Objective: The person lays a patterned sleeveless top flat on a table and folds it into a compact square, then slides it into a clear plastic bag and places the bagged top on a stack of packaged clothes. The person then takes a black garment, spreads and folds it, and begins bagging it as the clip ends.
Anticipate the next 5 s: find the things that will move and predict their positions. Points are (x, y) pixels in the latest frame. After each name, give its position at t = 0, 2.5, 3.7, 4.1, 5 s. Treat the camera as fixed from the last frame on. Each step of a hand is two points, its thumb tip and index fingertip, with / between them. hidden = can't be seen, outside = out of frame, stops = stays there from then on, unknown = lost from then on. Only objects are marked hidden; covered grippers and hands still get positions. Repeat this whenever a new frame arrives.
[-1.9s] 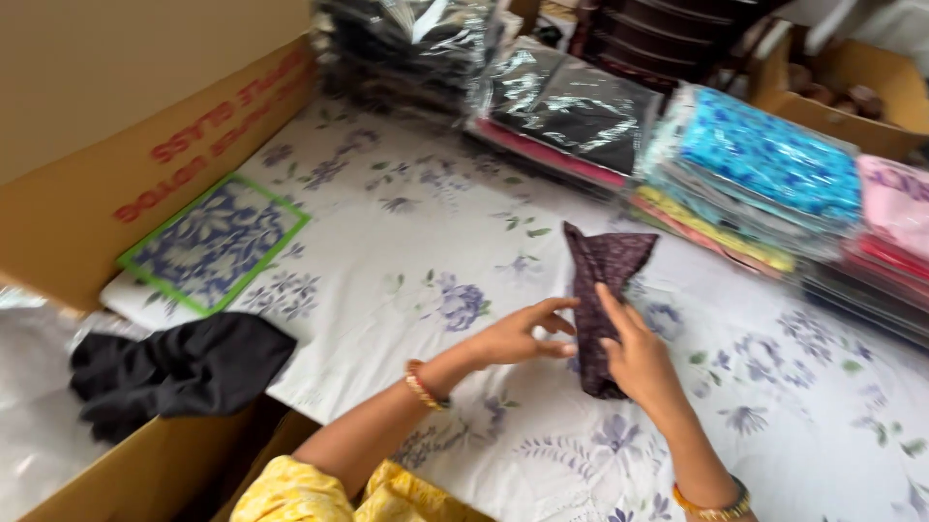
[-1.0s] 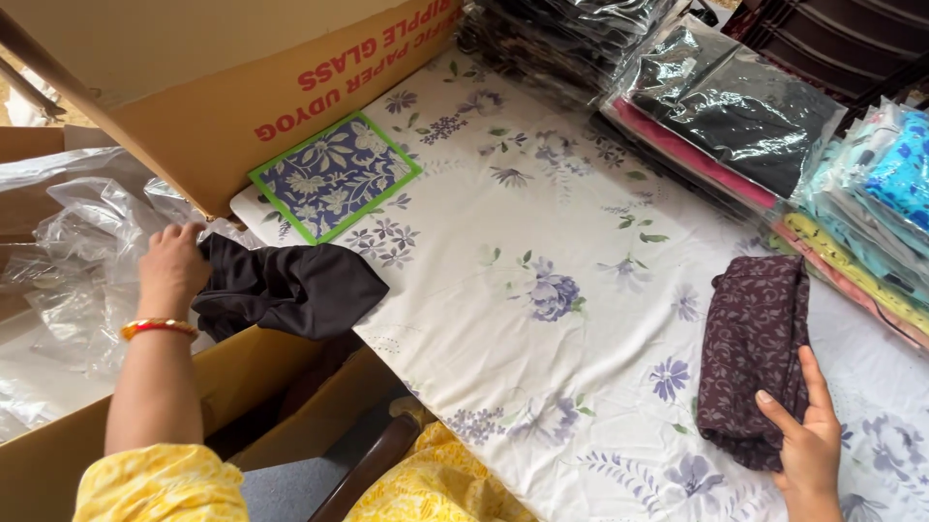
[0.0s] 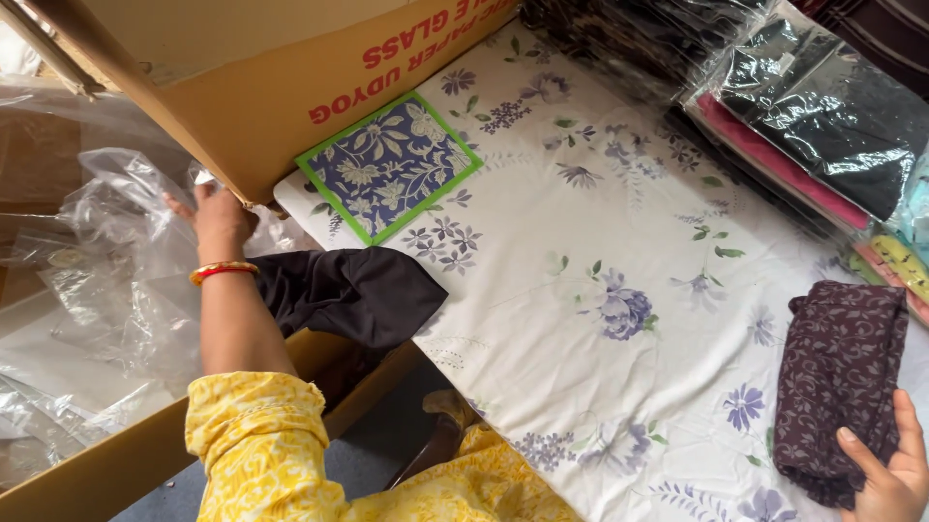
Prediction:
dark purple patterned top: (839, 386) (817, 380) (850, 423) outside outside
clear plastic bag: hidden (95, 155) (668, 397) (691, 377) (747, 379)
left hand: (245, 216)/(252, 195) (80, 166)/(86, 160) (714, 414)/(715, 401) (709, 456)/(744, 390) (812, 337)/(830, 343)
right hand: (834, 435)/(888, 397) (828, 431)/(868, 405) (848, 475)/(909, 431) outside outside

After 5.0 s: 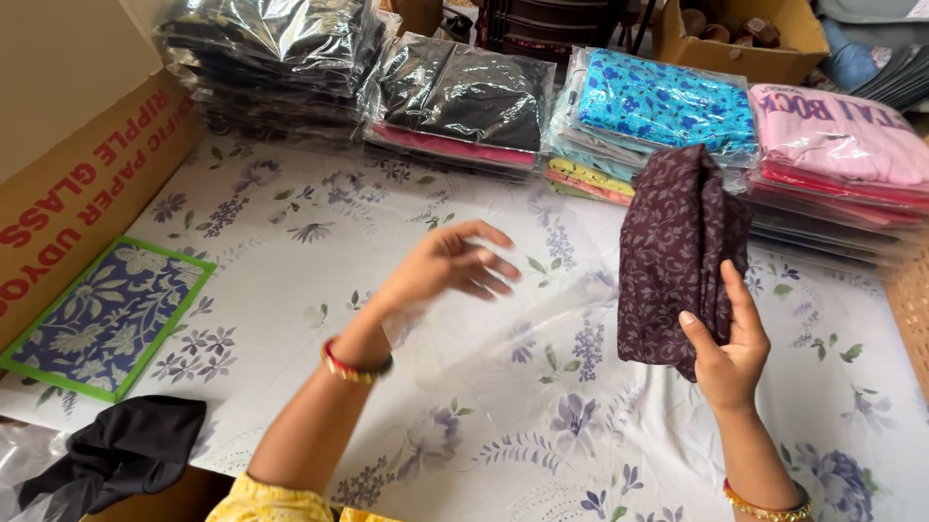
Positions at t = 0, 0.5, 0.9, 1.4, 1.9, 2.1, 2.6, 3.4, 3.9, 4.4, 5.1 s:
dark purple patterned top: (676, 261) (654, 278) (651, 278) (581, 331) (626, 289) (556, 348) (556, 335) (544, 339) (526, 358) (537, 315) (537, 327)
clear plastic bag: (472, 312) (446, 292) (462, 290) (443, 267) (448, 275) (437, 260) (404, 262) (427, 263) (417, 290) (472, 271) (485, 326)
left hand: (489, 255)/(504, 252) (457, 281)/(468, 256) (510, 342)/(515, 288) (517, 354)/(524, 310) (504, 313)/(509, 298) (490, 315)/(510, 295) (474, 306)/(499, 290) (458, 332)/(518, 265) (483, 356)/(549, 292) (469, 362)/(484, 341) (542, 440)/(550, 407)
right hand: (684, 314)/(723, 265) (668, 320)/(695, 271) (665, 325)/(690, 276) (623, 365)/(608, 316) (658, 350)/(659, 305) (634, 387)/(601, 350) (633, 382)/(594, 341) (600, 378)/(558, 334) (577, 382)/(540, 353) (589, 360)/(589, 298) (586, 353)/(617, 283)

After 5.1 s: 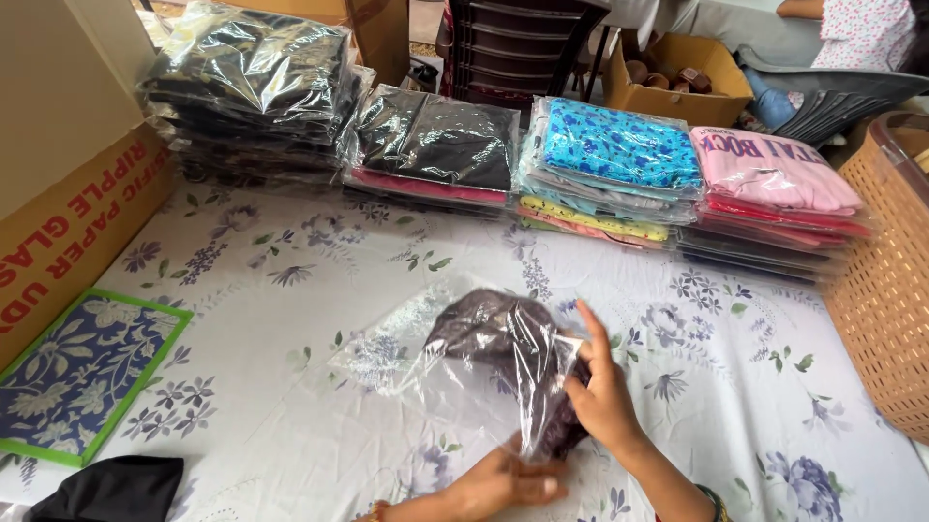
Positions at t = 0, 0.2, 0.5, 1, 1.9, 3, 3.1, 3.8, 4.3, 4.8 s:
dark purple patterned top: (515, 352) (512, 362) (501, 374) (497, 369) (504, 355) (475, 350) (475, 347) (464, 339) (437, 337) (419, 315)
clear plastic bag: (464, 355) (462, 365) (462, 368) (454, 362) (432, 321) (430, 333) (431, 329) (428, 326) (400, 318) (397, 310)
left hand: (528, 466)/(534, 432) outside/(528, 517) (383, 303)/(385, 283) (385, 288)/(391, 245) (350, 249)/(360, 232) (502, 402)/(529, 379) (509, 413)/(539, 385) (544, 403)/(533, 374) (498, 336)/(514, 310) (487, 348)/(501, 307)
right hand: (564, 375)/(587, 305) (571, 395)/(578, 315) (563, 400)/(567, 321) (562, 399)/(567, 326) (560, 387)/(549, 322) (532, 322)/(550, 278) (536, 323)/(556, 277) (539, 413)/(540, 377) (540, 390)/(545, 373) (511, 361)/(516, 346)

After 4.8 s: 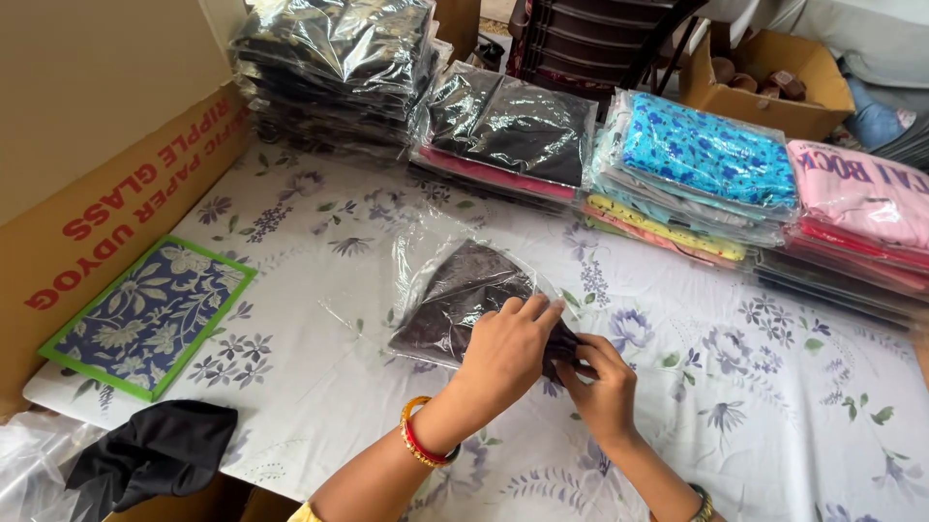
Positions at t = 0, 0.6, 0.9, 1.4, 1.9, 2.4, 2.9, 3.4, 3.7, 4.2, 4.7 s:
dark purple patterned top: (472, 302) (433, 281) (439, 282) (442, 293) (440, 299) (453, 299) (449, 300) (439, 302) stops
clear plastic bag: (450, 294) (447, 287) (450, 288) (454, 299) (452, 307) (462, 310) (458, 308) (450, 311) stops
left hand: (541, 345)/(560, 306) (555, 350)/(590, 311) (560, 352)/(594, 314) (601, 379)/(613, 334) (623, 418)/(633, 398) (487, 299)/(487, 255) (475, 300)/(470, 243) (445, 288)/(433, 236) (447, 293)/(435, 241) (432, 282)/(418, 235) (431, 283)/(418, 236)
right hand: (560, 361)/(567, 346) (499, 336)/(510, 305) (517, 330)/(525, 302) (532, 333)/(540, 300) (468, 367)/(456, 308) (537, 376)/(530, 333) (502, 378)/(504, 322) (453, 369)/(457, 298) (456, 369)/(461, 301) (492, 332)/(500, 280) (846, 264)/(849, 258)

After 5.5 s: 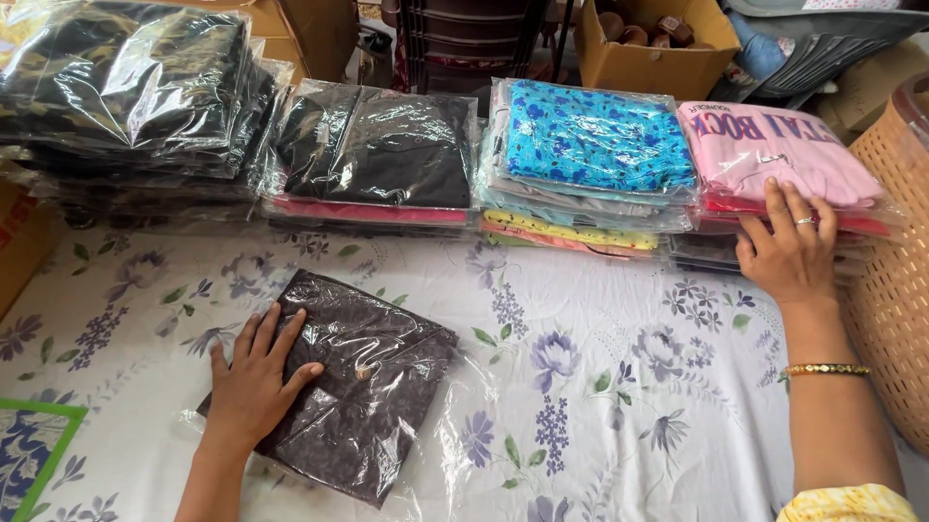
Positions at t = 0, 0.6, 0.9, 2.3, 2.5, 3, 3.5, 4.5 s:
dark purple patterned top: (337, 383) (337, 383) (337, 383) (485, 397) (482, 392) (480, 393) (534, 504) (516, 388)
clear plastic bag: (354, 391) (354, 391) (354, 391) (485, 418) (482, 416) (480, 416) (534, 482) (515, 410)
bagged pink garment with purple lettering: (777, 155) (786, 175) (794, 180) (813, 196) stops
left hand: (322, 368)/(299, 314) (320, 367)/(296, 314) (320, 367)/(296, 314) (505, 366)/(511, 312) (411, 402)/(444, 357) (383, 492)/(400, 484) (374, 293)/(406, 265) (407, 462)/(408, 426)
right hand: (736, 234)/(751, 223) (757, 241)/(762, 255) (756, 255)/(762, 262) outside/(576, 504) outside/(570, 490) (580, 477)/(565, 481) (708, 292)/(692, 284) (617, 489)/(616, 445)

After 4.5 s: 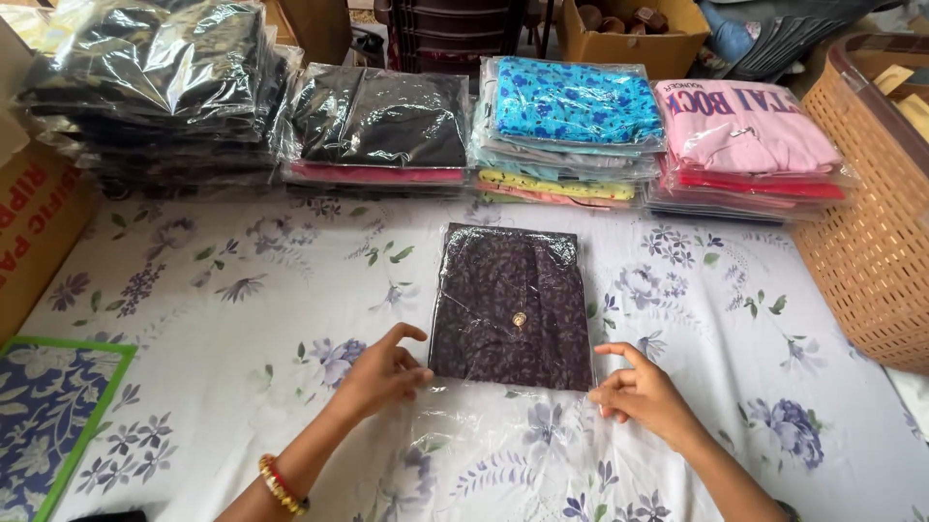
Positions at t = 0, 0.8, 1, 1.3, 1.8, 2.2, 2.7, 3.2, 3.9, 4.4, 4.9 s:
dark purple patterned top: (511, 307) (518, 299) (513, 310) (511, 308) (511, 307) (511, 301) (511, 302) (623, 305) (743, 112) (721, 123) (715, 122)
clear plastic bag: (511, 326) (517, 306) (513, 314) (511, 311) (511, 310) (511, 304) (510, 305) (622, 308) (743, 112) (721, 122) (715, 121)
left hand: (420, 367)/(419, 341) (419, 354)/(444, 341) (421, 388)/(444, 375) (449, 338)/(449, 314) (439, 369)/(425, 317) (444, 359)/(428, 322) (450, 354)/(420, 312) (542, 313)/(543, 260) (688, 151)/(690, 114) (737, 128)/(737, 85) (730, 132)/(727, 94)
right hand: (600, 387)/(600, 356) (616, 367)/(617, 363) (602, 399)/(596, 396) (575, 401)/(561, 387) (593, 373)/(595, 346) (589, 350)/(588, 331) (592, 332)/(587, 314) (711, 311)/(699, 269) (822, 153)/(831, 116) (730, 114)/(748, 77) (723, 118)/(739, 84)

